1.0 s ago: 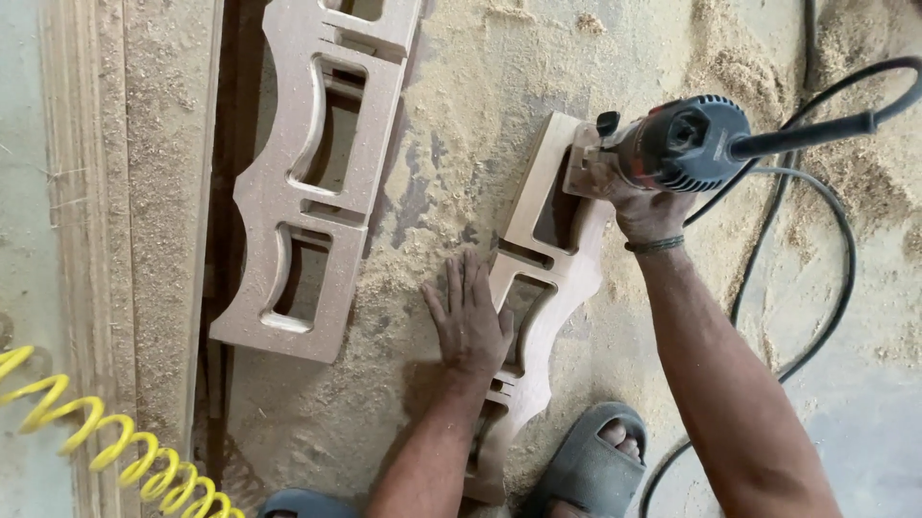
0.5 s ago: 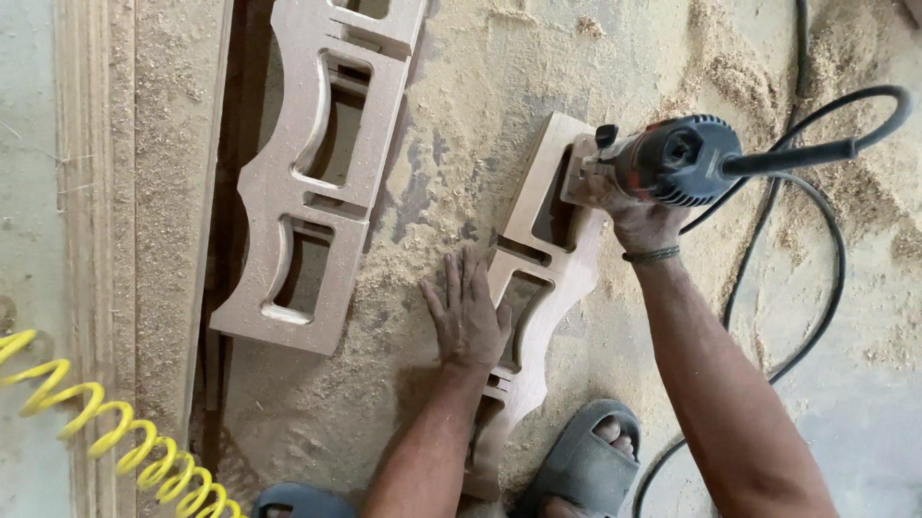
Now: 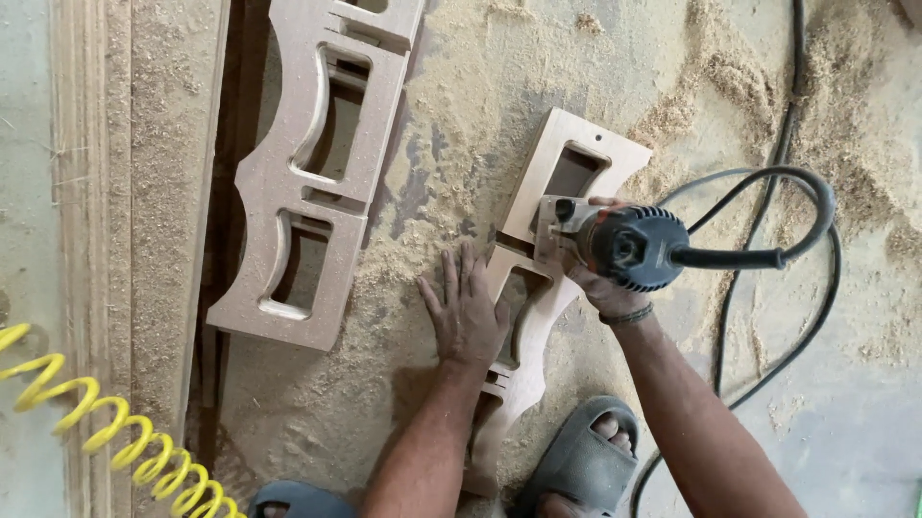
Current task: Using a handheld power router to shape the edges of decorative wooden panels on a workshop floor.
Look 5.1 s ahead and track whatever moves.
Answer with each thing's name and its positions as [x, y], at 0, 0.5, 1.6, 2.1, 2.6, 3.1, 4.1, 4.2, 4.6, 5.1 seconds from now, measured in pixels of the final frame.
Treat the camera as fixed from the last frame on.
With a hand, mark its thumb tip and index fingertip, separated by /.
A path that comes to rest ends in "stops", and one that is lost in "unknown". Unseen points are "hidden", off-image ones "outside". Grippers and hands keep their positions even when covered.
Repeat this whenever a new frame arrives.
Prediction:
handheld power router: [617, 245] [614, 260] [626, 240] [651, 279] [762, 265] [713, 284] [697, 292] [700, 293] [704, 301] [722, 296]
scalloped wooden panel with cutouts: [524, 302] [523, 302] [535, 320] [618, 378] [534, 338] [524, 322] [324, 144] [339, 146] [334, 121] [328, 125]
left hand: [495, 304]/[480, 256] [495, 304]/[481, 255] [509, 302]/[473, 251] [759, 380]/[731, 322] [507, 346]/[468, 323] [477, 334]/[462, 320] [309, 147]/[244, 114] [326, 147]/[258, 112] [359, 162]/[299, 116] [359, 175]/[320, 136]
right hand: [552, 250]/[596, 207] [548, 273]/[586, 230] [562, 257]/[600, 223] [626, 268]/[664, 243] [741, 276]/[750, 265] [708, 273]/[707, 283] [699, 283]/[700, 288] [702, 285]/[700, 297] [741, 306]/[757, 328] outside

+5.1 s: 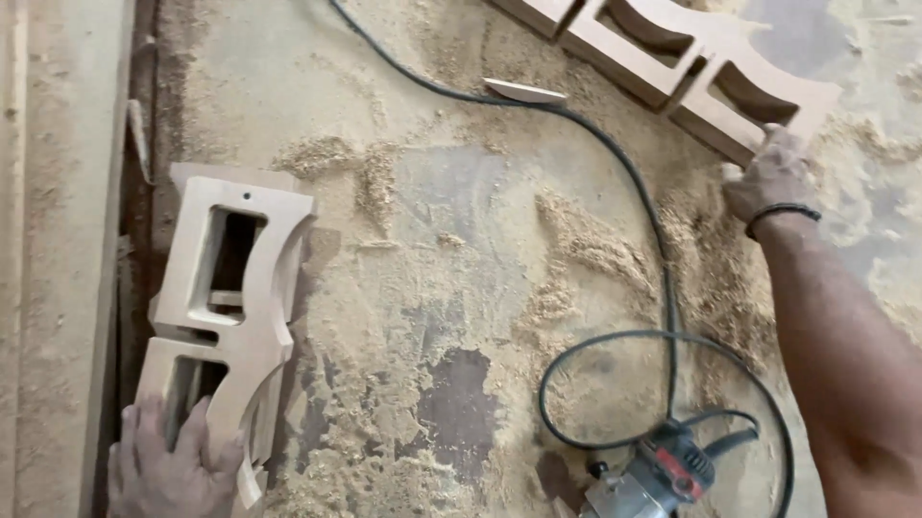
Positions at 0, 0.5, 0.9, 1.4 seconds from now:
scalloped wooden panel with cutouts: [202, 403] [204, 404] [194, 410] [141, 489]
scalloped wooden panel with cutouts: [655, 36] [645, 63] [609, 138] [455, 441]
left hand: [240, 436]/[204, 403] [244, 441]/[210, 403] [240, 431]/[199, 392] [292, 488]/[249, 442]
right hand: [729, 170]/[762, 141] [676, 184]/[710, 189] [654, 243]/[657, 257] outside

